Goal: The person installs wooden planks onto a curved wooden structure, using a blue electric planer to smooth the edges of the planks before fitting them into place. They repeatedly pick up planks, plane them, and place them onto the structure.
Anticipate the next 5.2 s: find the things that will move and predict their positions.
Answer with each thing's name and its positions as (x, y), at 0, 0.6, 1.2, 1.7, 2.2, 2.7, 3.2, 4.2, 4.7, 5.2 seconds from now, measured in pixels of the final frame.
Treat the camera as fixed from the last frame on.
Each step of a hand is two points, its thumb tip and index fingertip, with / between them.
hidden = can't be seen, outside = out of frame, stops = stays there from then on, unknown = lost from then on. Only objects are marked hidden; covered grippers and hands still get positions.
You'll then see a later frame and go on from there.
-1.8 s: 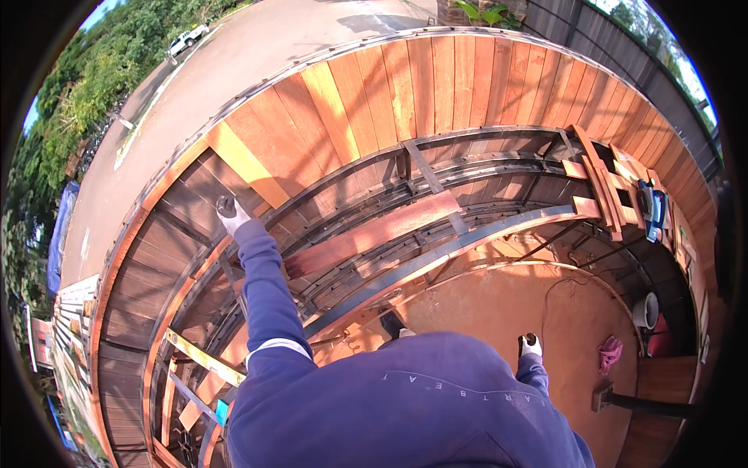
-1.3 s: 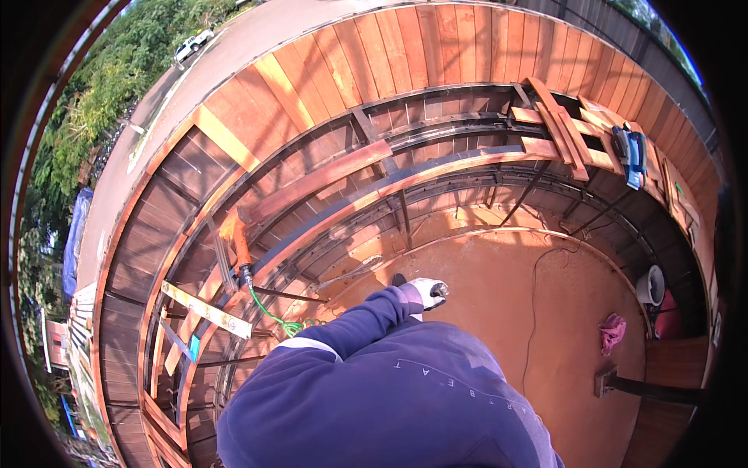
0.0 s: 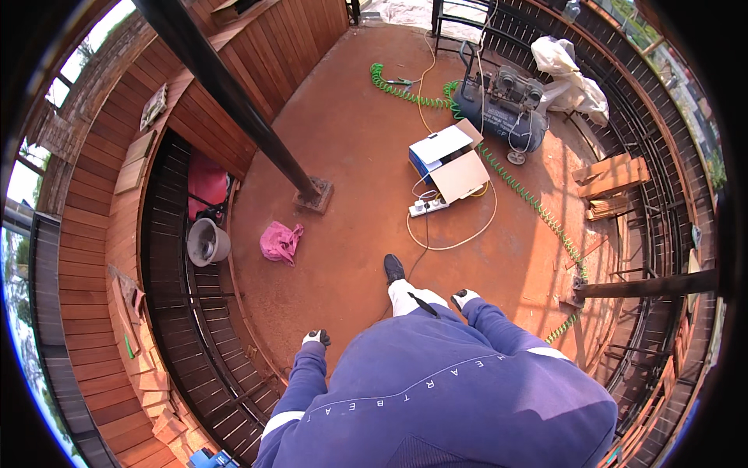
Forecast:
left hand: (323, 328)/(324, 332) (295, 272)/(299, 276) (315, 148)/(316, 154) (275, 40)/(275, 42) (258, 12)/(252, 13) (251, 18)/(242, 17) (252, 22)/(241, 23) (249, 25)/(239, 27) (247, 24)/(236, 23) (240, 25)/(234, 25)
right hand: (452, 300)/(457, 301) (408, 195)/(411, 198) (429, 190)/(434, 195) (396, 76)/(397, 82) (358, 54)/(361, 57) (286, 4)/(283, 2) (261, 15)/(256, 13) (253, 16)/(251, 15) stops

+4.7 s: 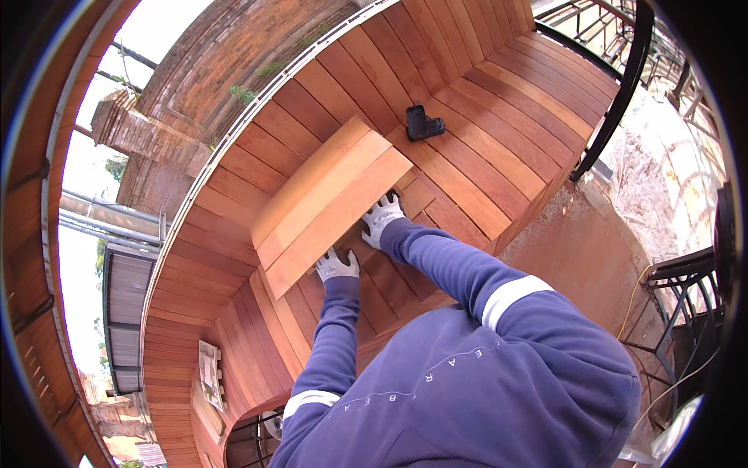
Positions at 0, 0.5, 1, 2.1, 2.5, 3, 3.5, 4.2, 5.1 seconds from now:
left hand: (351, 253)/(325, 238) (338, 233)/(325, 222) (346, 234)/(339, 222) (340, 231)/(323, 217) (348, 236)/(327, 219) (348, 239)/(332, 227) (347, 223)/(332, 218) (345, 219)/(328, 216) (583, 376)/(590, 373)
right hand: (365, 233)/(362, 210) (363, 240)/(359, 218) (363, 241)/(361, 221) (366, 242)/(362, 221) (371, 244)/(371, 222) (395, 257)/(394, 239) unknown

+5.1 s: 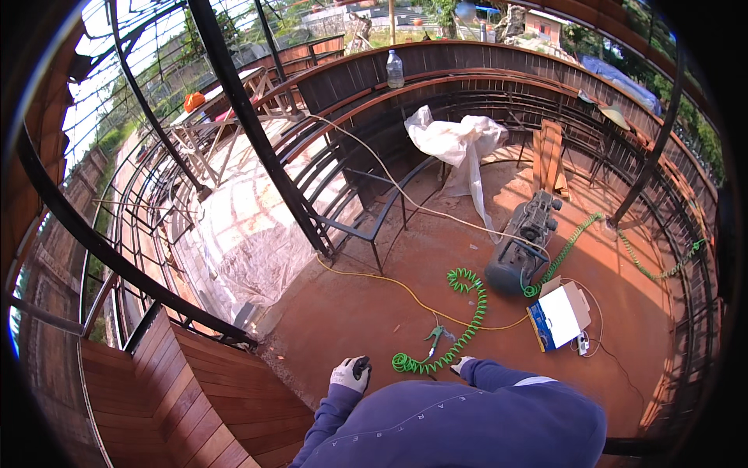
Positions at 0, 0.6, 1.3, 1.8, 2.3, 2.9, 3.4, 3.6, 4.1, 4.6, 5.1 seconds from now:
left hand: (367, 369)/(365, 360) (369, 361)/(368, 354) outside outside outside outside outside outside outside outside (295, 425)/(270, 412)
right hand: (448, 367)/(458, 366) (453, 385)/(460, 384) (372, 376)/(372, 372) outside outside outside outside outside outside (337, 437)/(336, 428) (439, 377)/(447, 375)

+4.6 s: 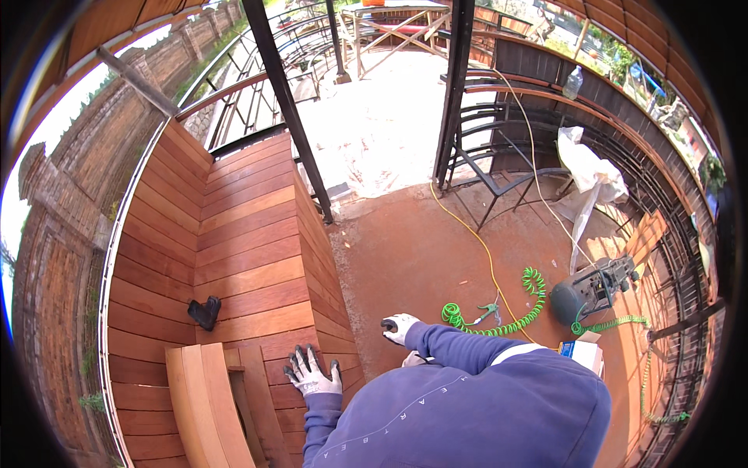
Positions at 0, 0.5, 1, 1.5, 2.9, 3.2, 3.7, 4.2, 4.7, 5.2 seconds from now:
left hand: (335, 365)/(306, 348) (365, 299)/(351, 272) (390, 289)/(386, 285) (428, 251)/(421, 251) (520, 372)/(516, 367) (556, 371)/(549, 369) (555, 362)/(552, 357) (586, 401)/(580, 405) (590, 421)/(588, 416) (623, 422)/(619, 426)
right hand: (387, 334)/(388, 326) (484, 340)/(489, 343) (475, 347)/(474, 355) (422, 382)/(415, 386) (464, 453)/(451, 451) (512, 453)/(500, 454) outside outside outside outside

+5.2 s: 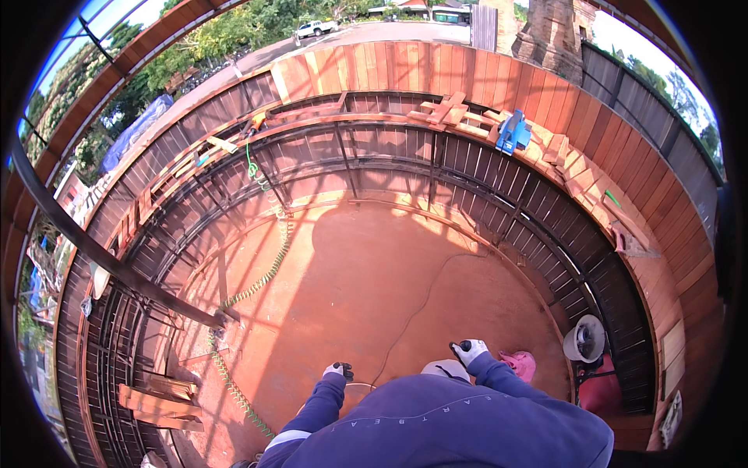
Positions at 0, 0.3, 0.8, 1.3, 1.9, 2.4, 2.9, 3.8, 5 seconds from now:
left hand: (341, 365)/(350, 366) (333, 381)/(339, 389) (327, 311)/(336, 318) (320, 289)/(321, 296) (286, 259)/(289, 262) (287, 251)/(287, 254) (288, 210)/(289, 214) (277, 209)/(277, 214) (396, 136)/(401, 135)
right hand: (452, 346)/(460, 356) (429, 313)/(441, 322) (378, 248)/(390, 255) (389, 212)/(401, 220) (326, 182)/(336, 189) (323, 172)/(332, 176) (305, 133)/(311, 134) (300, 127)/(303, 128) (401, 243)/(397, 249)

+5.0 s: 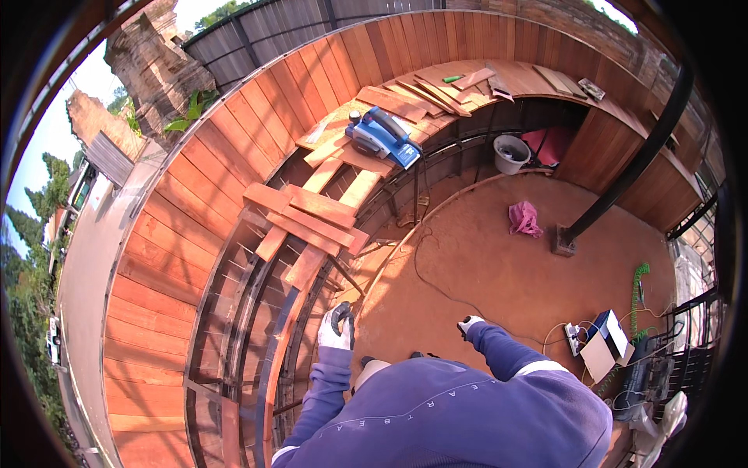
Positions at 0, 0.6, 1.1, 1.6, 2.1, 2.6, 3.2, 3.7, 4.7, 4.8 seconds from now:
short reddish wooden plank: (442, 96) (442, 96) (442, 96) (433, 96) (415, 86) (401, 243) (398, 248) (398, 249) (365, 234) (365, 234)
left hand: (349, 317)/(345, 307) (339, 217)/(323, 205) (330, 227)/(319, 214) (327, 227)/(314, 214) (337, 256)/(323, 253) (399, 261)/(403, 252) (399, 255)/(407, 251) (385, 251)/(400, 247) (365, 240)/(347, 240) (351, 223)/(320, 221)
right hand: (458, 325)/(462, 330) (478, 219)/(486, 213) (449, 122)/(454, 116) (457, 117)/(454, 120) (446, 137)/(439, 132) (465, 270)/(447, 246) (457, 279)/(445, 259) (456, 278)/(443, 260) (414, 276)/(400, 242) (423, 263)/(408, 242)

